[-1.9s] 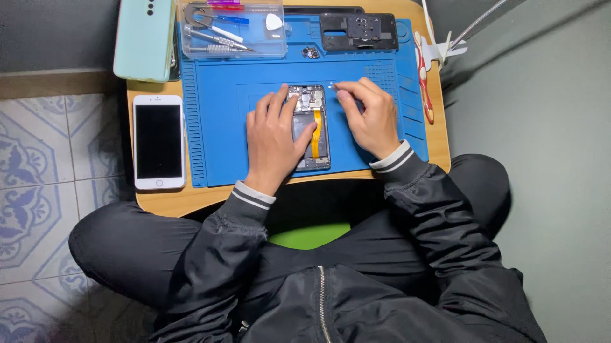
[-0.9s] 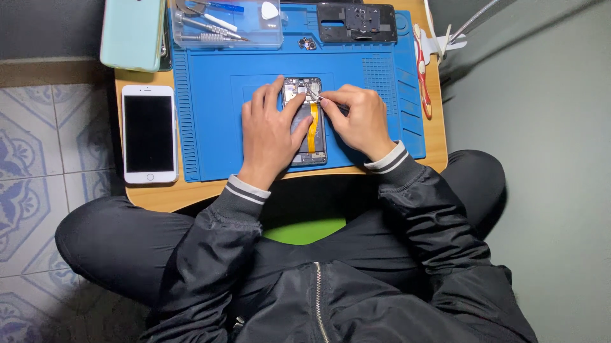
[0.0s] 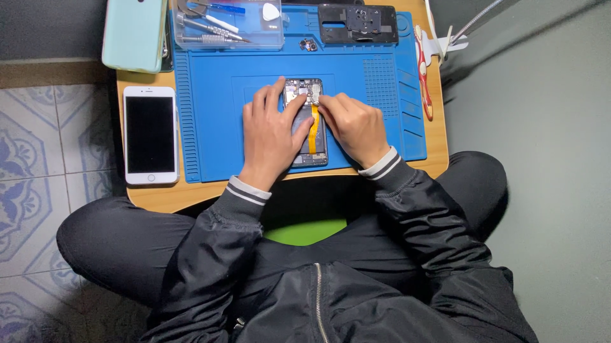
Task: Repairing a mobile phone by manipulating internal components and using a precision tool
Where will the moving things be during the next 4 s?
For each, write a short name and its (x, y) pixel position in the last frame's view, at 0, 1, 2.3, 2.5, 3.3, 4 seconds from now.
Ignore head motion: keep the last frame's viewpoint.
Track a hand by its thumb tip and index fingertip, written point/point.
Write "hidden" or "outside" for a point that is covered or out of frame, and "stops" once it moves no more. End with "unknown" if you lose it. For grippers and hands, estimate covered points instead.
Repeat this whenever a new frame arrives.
curved metal tweezers: (323, 105) (321, 103) (333, 57) (363, 77) (372, 88) (375, 92)
left hand: (311, 119)/(303, 100) (310, 118)/(299, 96) (311, 117)/(299, 95) (311, 118)/(300, 97) (307, 124)/(299, 103) (306, 127)/(288, 107)
right hand: (322, 105)/(321, 103) (322, 104)/(321, 101) (334, 59)/(333, 53) (356, 67)/(351, 64) (362, 83)/(364, 79) (364, 86)/(370, 82)

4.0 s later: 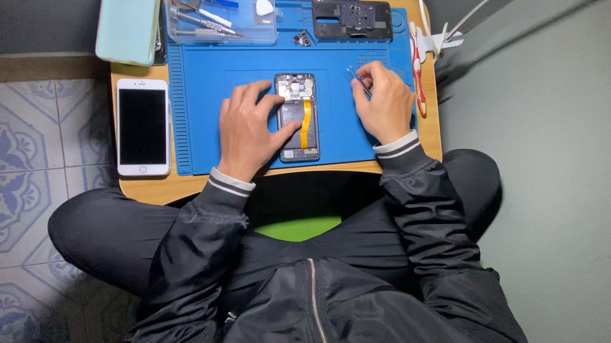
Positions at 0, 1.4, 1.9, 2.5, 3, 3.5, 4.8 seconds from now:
opened smartphone with yellow ribbon cable: (298, 117) (297, 116) (296, 116) (290, 116) (282, 118) (263, 117) (258, 107)
left hand: (298, 122)/(280, 101) (322, 167)/(321, 132) (300, 128)/(284, 97) (295, 123)/(278, 100) (294, 152)/(293, 106) (287, 137)/(285, 101) (286, 129)/(296, 123)
right hand: (357, 81)/(362, 77) (361, 80)/(367, 77) (311, 118)/(319, 113) (271, 161)/(310, 108) (307, 149)/(297, 103) (299, 135)/(303, 92) (234, 5)/outside

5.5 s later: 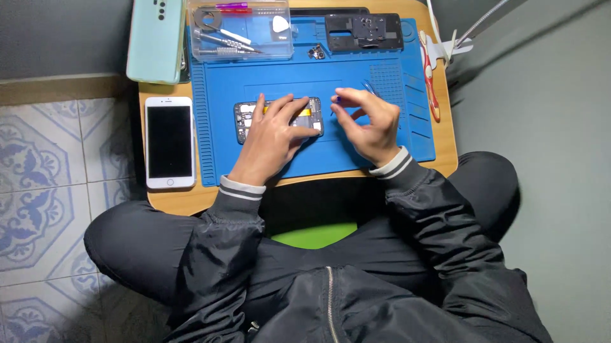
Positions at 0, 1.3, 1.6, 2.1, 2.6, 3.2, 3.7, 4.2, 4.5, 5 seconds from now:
small blue screwdriver: (336, 101) (323, 120) (324, 121) (320, 125) (320, 125) stops
left hand: (300, 143)/(317, 134) (307, 137)/(310, 132) (307, 137)/(309, 132) (307, 137)/(309, 132) (315, 136)/(315, 131) (317, 131)/(313, 132) stops
right hand: (332, 103)/(334, 91) (320, 126)/(325, 112) (317, 122)/(325, 118) (318, 124)/(319, 125) (317, 124)/(317, 121) (316, 124)/(315, 120) (320, 125)/(318, 119) stops

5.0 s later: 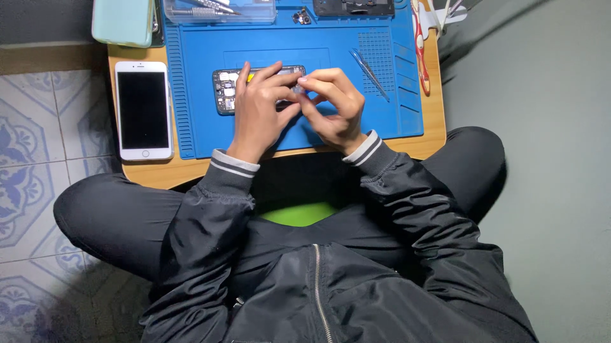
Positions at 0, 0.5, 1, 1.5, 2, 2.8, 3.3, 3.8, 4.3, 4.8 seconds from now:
small blue screwdriver: (298, 88) (297, 88) (297, 87) (299, 85) (298, 86) (313, 84) (324, 78) (352, 29) outside outside
left hand: (304, 101)/(302, 103) (303, 103)/(300, 104) (302, 101)/(301, 105) (302, 103)/(303, 102) (300, 102)/(300, 105) (300, 108)/(299, 100) (307, 100)/(303, 102) (305, 89)/(307, 87) (297, 82)/(297, 82) (304, 84)/(299, 85)
right hand: (302, 91)/(300, 82) (300, 93)/(299, 82) (300, 93)/(299, 81) (303, 89)/(301, 77) (302, 91)/(300, 78) (317, 82)/(322, 61) (324, 75)/(334, 54) (364, 20)/(372, 27) outside outside

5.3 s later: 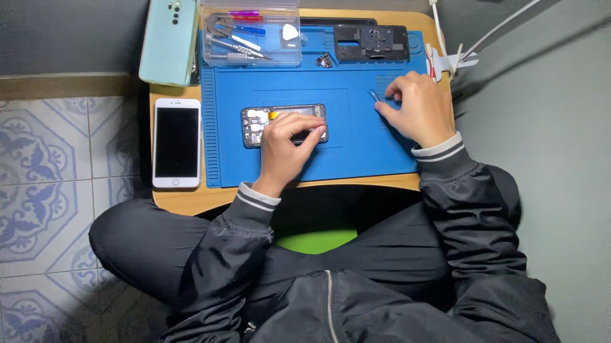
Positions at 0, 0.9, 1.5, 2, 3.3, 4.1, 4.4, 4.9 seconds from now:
curved metal tweezers: (381, 103) (389, 98) (380, 97) (374, 110) (371, 100) (329, 52) stops
left hand: (324, 126)/(327, 125) (326, 129)/(325, 130) (326, 128)/(320, 130) (324, 129)/(322, 131) (325, 137)/(316, 122) (321, 141)/(314, 121) stops
right hand: (382, 106)/(391, 99) (368, 89)/(369, 91) (378, 86)/(377, 83) (350, 115)/(345, 118) (349, 105)/(345, 106) (318, 52)/(318, 53) stops

